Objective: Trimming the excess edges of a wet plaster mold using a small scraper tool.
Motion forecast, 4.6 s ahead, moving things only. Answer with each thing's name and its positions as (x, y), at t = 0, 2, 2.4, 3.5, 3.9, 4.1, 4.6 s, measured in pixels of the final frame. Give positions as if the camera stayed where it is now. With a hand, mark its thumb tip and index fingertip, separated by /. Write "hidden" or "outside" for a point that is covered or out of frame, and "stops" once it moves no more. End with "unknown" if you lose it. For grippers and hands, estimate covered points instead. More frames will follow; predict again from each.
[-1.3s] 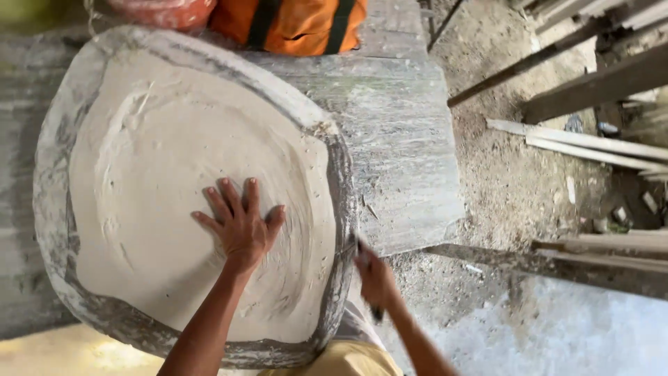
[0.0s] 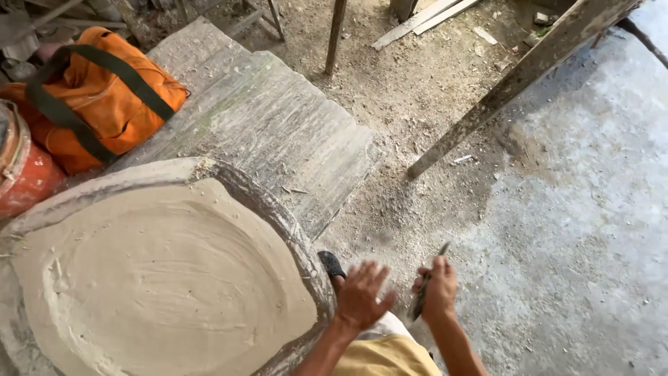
leaf-shaped plaster mold: (162, 282) (181, 270) (166, 301) (153, 330) (130, 342) (135, 345) (130, 364)
small black-handled scraper: (429, 280) (247, 157) (304, 227) (305, 316) (305, 287) (284, 243) (299, 246)
right hand: (434, 260)/(430, 261) (230, 169)/(250, 169) (280, 227)/(295, 233) (300, 321)/(297, 301) (295, 286)/(293, 274) (277, 251)/(279, 245) (293, 256)/(294, 248)

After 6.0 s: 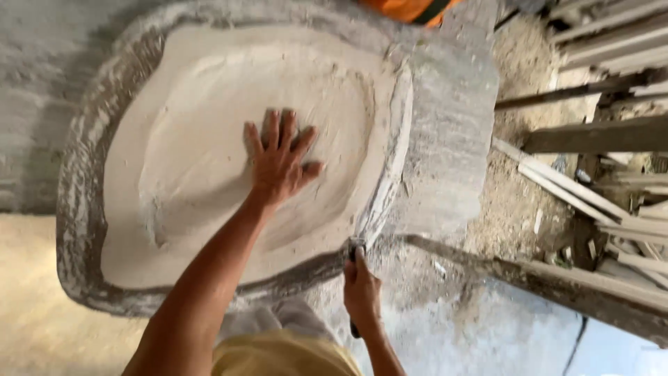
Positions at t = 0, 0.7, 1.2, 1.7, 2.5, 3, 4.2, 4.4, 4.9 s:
leaf-shaped plaster mold: (238, 157) (236, 155) (224, 154) (232, 151) (222, 155) (223, 150) (224, 156) (216, 158) (212, 156)
small black-handled scraper: (356, 272) (352, 285) (368, 227) (387, 194) (390, 175) (407, 142) (379, 249) (390, 213) (396, 204)
right hand: (357, 245)/(360, 231) (352, 256)/(355, 238) (362, 218)/(365, 203) (372, 199)/(371, 192) (381, 170)/(382, 159) (386, 155)/(386, 154) (376, 244)/(375, 220) (383, 214)/(382, 192) (387, 203)/(389, 190)

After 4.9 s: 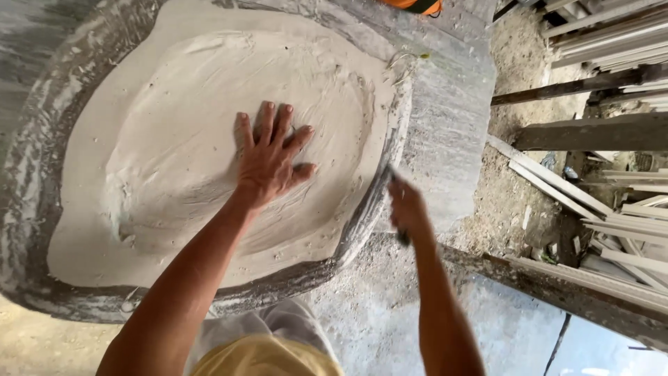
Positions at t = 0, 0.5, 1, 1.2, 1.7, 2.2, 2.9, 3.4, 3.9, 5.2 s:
leaf-shaped plaster mold: (212, 146) (214, 145) (220, 144) (216, 141) (230, 138) (234, 129) (237, 132) (235, 132) (232, 128) (198, 141)
small black-handled scraper: (397, 203) (404, 205) (410, 204) (368, 287) (348, 267) (327, 267) (355, 219) (335, 248) (317, 261) (376, 231)
left hand: (316, 169)/(309, 130) (316, 168)/(310, 129) (316, 168)/(307, 127) (314, 158)/(304, 120) (315, 155)/(304, 118) (309, 151)/(298, 111) (304, 152)/(295, 112) (305, 153)/(292, 111) (305, 150)/(294, 108) (273, 297)/(273, 235)
right hand: (388, 202)/(390, 189) (398, 194)/(393, 188) (403, 193)/(397, 198) (376, 256)/(368, 251) (354, 270)/(350, 251) (354, 247)/(341, 236) (362, 234)/(347, 216) (370, 247)/(342, 244) (317, 282)/(314, 259) (365, 232)/(364, 229)

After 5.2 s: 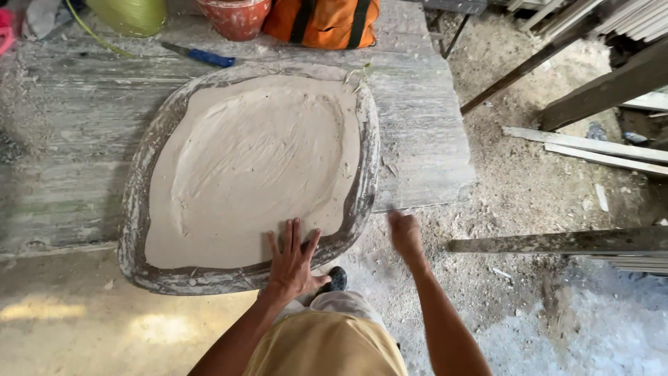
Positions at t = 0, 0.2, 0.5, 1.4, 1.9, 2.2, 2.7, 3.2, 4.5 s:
leaf-shaped plaster mold: (253, 175) (244, 185) (230, 175) (252, 158) (252, 145) (255, 153) (257, 159) (257, 151) (251, 163)
small black-handled scraper: (396, 221) (404, 241) (363, 238) (342, 248) (369, 198) (379, 195) (348, 237) (380, 211) (397, 202)
left hand: (325, 276)/(312, 227) (305, 279)/(303, 230) (260, 283)/(268, 238) (308, 167)/(288, 148) (304, 172)/(285, 149) (309, 178)/(287, 152) stops
right hand: (386, 223)/(387, 224) (399, 224)/(405, 212) (360, 245)/(357, 228) (371, 238)/(364, 228) (373, 238)/(363, 228) (365, 235)/(363, 229) (362, 233)/(358, 226) (354, 249)/(351, 245) (390, 204)/(385, 202)

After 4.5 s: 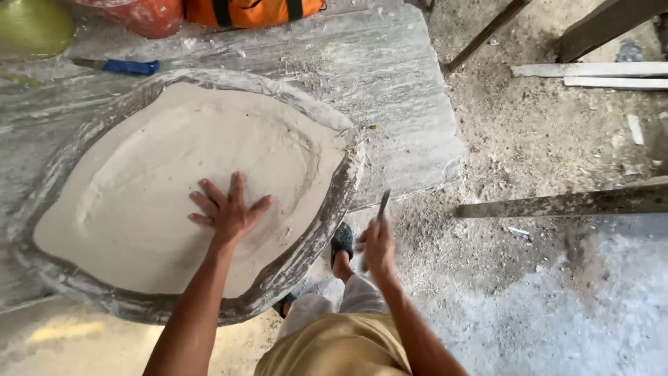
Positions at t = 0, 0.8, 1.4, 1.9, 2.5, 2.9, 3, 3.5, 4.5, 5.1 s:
leaf-shaped plaster mold: (192, 194) (175, 197) (168, 196) (165, 208) (192, 213) (184, 215) (181, 217) stops
small black-handled scraper: (379, 217) (309, 316) (344, 289) (382, 249) (358, 232) (362, 222) (362, 226) (358, 183) (368, 186) (363, 230)
left hand: (268, 200)/(235, 174) (263, 200)/(230, 176) (267, 210)/(236, 182) (346, 235)/(347, 220) (334, 158)/(329, 152) (323, 165)/(322, 146) (323, 166)/(321, 146) (320, 175)/(326, 158) (328, 175)/(329, 167) (325, 170)/(323, 165)
right hand: (370, 222)/(365, 217) (329, 267)/(328, 257) (341, 283)/(337, 288) (387, 221)/(383, 219) (352, 238)/(353, 219) (352, 210)/(352, 195) (352, 204)/(353, 190) (353, 190)/(354, 176) (358, 180)/(361, 171) (355, 206)/(359, 195)

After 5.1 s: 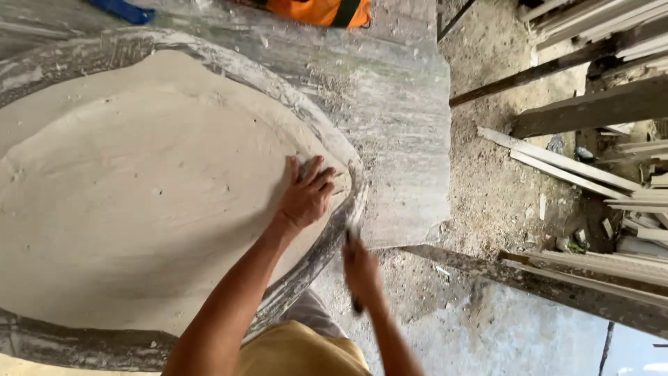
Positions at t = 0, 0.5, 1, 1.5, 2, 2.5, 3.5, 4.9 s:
leaf-shaped plaster mold: (151, 196) (158, 194) (162, 198) (172, 183) (169, 169) (157, 169) (168, 159) (179, 162)
small black-handled scraper: (353, 259) (362, 246) (367, 203) (380, 216) (375, 183) (375, 216) (365, 216) (370, 198)
left hand: (332, 189)/(330, 184) (332, 191)/(332, 185) (330, 207)/(334, 194) (334, 209)/(333, 202) (332, 222)/(335, 216) (327, 214)/(331, 203) (326, 221)/(332, 210) (330, 226)/(338, 211)
right hand: (351, 233)/(355, 222) (356, 232)/(359, 222) (360, 206)/(361, 192) (370, 208)/(368, 193) (369, 194)/(364, 181) (362, 211)/(359, 193) (361, 223)/(358, 206) (360, 190)/(359, 182)

